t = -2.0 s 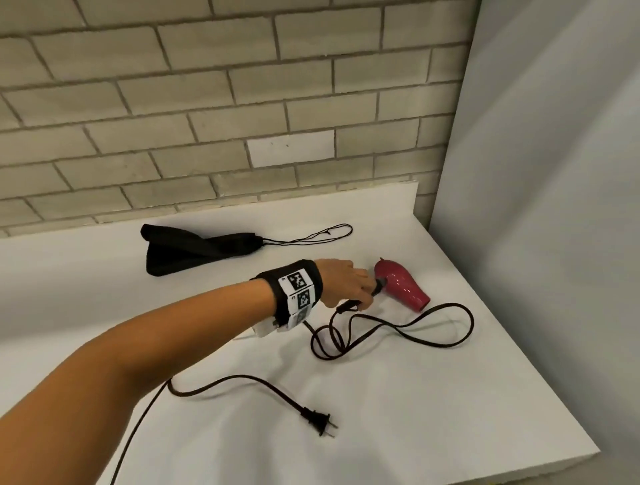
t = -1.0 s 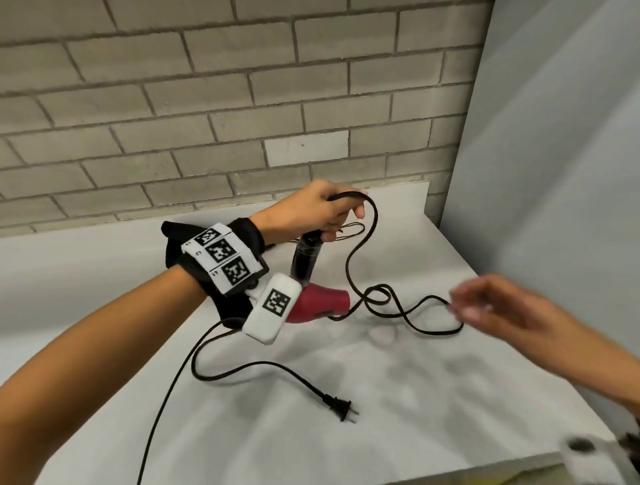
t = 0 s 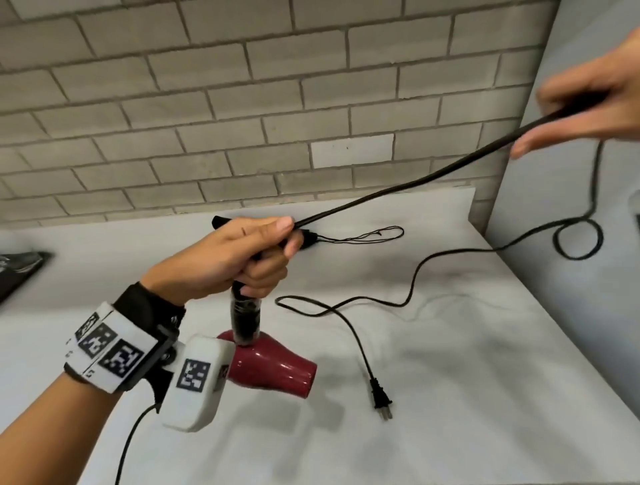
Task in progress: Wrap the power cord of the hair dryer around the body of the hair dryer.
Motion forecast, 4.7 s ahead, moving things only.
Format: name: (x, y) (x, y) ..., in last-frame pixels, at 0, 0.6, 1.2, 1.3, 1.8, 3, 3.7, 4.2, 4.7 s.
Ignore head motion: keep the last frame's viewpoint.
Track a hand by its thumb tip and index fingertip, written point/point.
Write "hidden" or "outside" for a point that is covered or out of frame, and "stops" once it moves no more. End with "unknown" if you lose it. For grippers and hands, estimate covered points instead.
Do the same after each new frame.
red hair dryer with black cord: hidden hidden (302, 358) (287, 360) (316, 382) (334, 410) hidden hidden hidden

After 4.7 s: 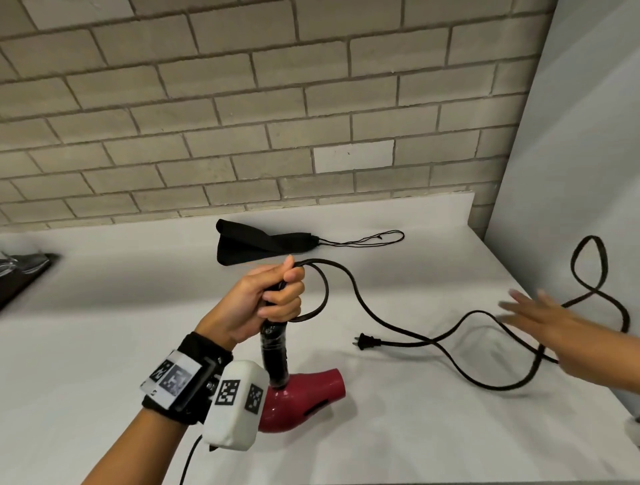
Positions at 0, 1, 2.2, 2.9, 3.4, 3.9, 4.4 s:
red hair dryer with black cord: hidden (324, 404) (220, 390) (233, 413) (290, 405) (306, 406) (325, 400)

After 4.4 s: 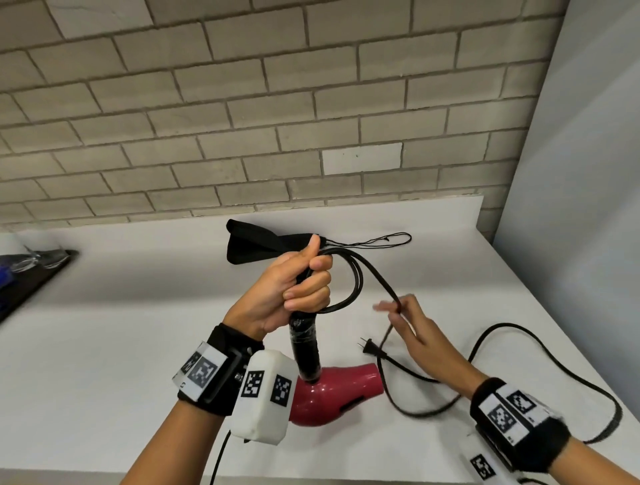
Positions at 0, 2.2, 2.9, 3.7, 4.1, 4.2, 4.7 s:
red hair dryer with black cord: (326, 393) (288, 359) (328, 374) (355, 381) (358, 390) (363, 397) (330, 390)
left hand: (317, 237)/(319, 270) (314, 250)/(291, 276) (349, 243)/(337, 275) (385, 260)/(385, 281) (407, 294)/(397, 322) (405, 294)/(396, 322) (368, 292)/(353, 314)
right hand: (389, 314)/(387, 315) (552, 288)/(560, 302) (451, 292)/(445, 275) (393, 378)/(401, 369) (420, 307)/(392, 312) (405, 298)/(396, 302) (465, 275)/(482, 277)

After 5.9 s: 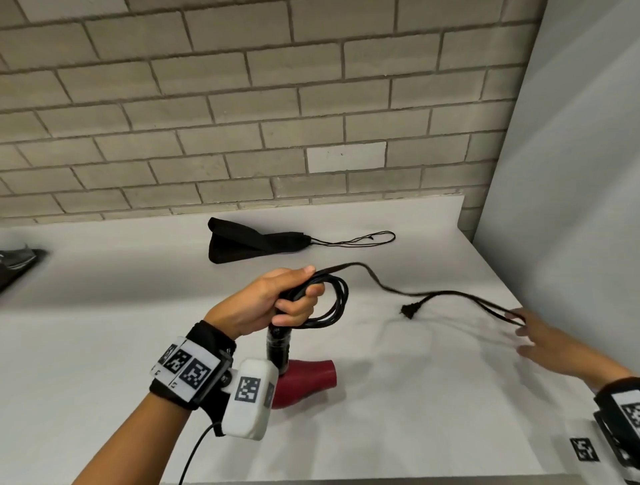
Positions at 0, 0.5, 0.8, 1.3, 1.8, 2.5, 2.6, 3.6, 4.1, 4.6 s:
red hair dryer with black cord: (293, 381) (319, 384) (317, 379) (336, 385) (348, 398) (348, 402) (347, 393) (346, 403) (330, 385) (342, 398)
left hand: (318, 267)/(311, 296) (340, 260)/(333, 291) (329, 250)/(329, 281) (374, 274)/(379, 306) (370, 267)/(381, 316) (352, 270)/(351, 293) (351, 273)/(351, 295) (366, 275)/(370, 293) (334, 250)/(338, 267) (351, 263)/(357, 285)
right hand: (519, 350)/(500, 325) (408, 311)/(404, 288) (416, 341)/(411, 333) (349, 359)/(357, 361) (379, 290)/(393, 275) (387, 304)/(367, 298) (387, 300)/(368, 294) (379, 290)/(375, 284) (447, 330)/(446, 328) (395, 381)/(383, 373)

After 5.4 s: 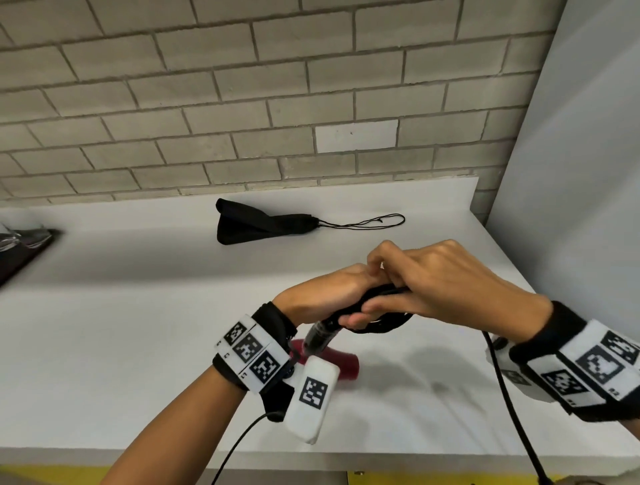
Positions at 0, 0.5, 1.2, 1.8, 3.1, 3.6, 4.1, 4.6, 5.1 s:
red hair dryer with black cord: (322, 358) (304, 354) (340, 368) (343, 360) (351, 376) (368, 345) (354, 349) (347, 337) (332, 327)
left hand: (396, 269)/(382, 314) (366, 286)/(334, 307) (353, 240)/(344, 270) (382, 253)/(383, 272) (397, 282)/(408, 298) (384, 264)/(386, 281) (395, 259)/(387, 269) (393, 258)/(384, 266) (388, 262)/(391, 261)
right hand: (366, 309)/(379, 268) (429, 283)/(437, 290) (428, 294)/(425, 298) (364, 351)/(368, 347) (402, 263)/(387, 269) (405, 276)/(387, 271) (406, 249)/(391, 273) (413, 284)/(420, 276) (456, 306)/(436, 286)

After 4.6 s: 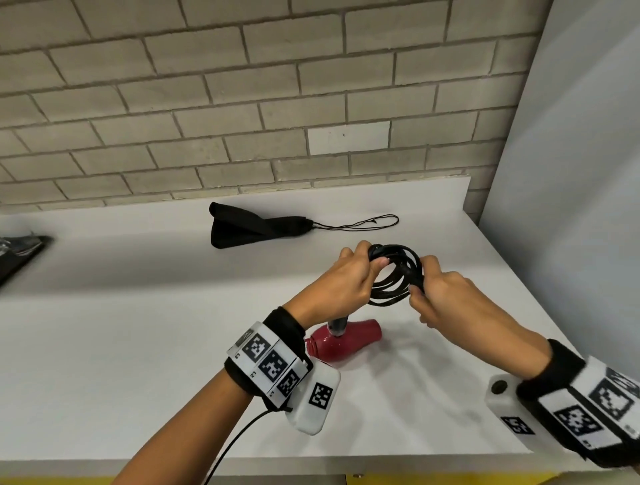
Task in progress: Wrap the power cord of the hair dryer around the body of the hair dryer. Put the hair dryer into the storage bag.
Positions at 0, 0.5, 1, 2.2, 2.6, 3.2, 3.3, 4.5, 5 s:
red hair dryer with black cord: (342, 339) (327, 329) (362, 341) hidden hidden (403, 276) stops
black drawstring storage bag: (252, 225) (252, 225) (252, 225) (252, 225) (252, 225) (252, 225) (252, 225) hidden (293, 285)
left hand: (386, 258)/(378, 267) (382, 262)/(384, 262) (399, 263)/(400, 267) unknown
right hand: (406, 285)/(413, 276) (449, 306)/(429, 285) (393, 313)/(403, 228) unknown

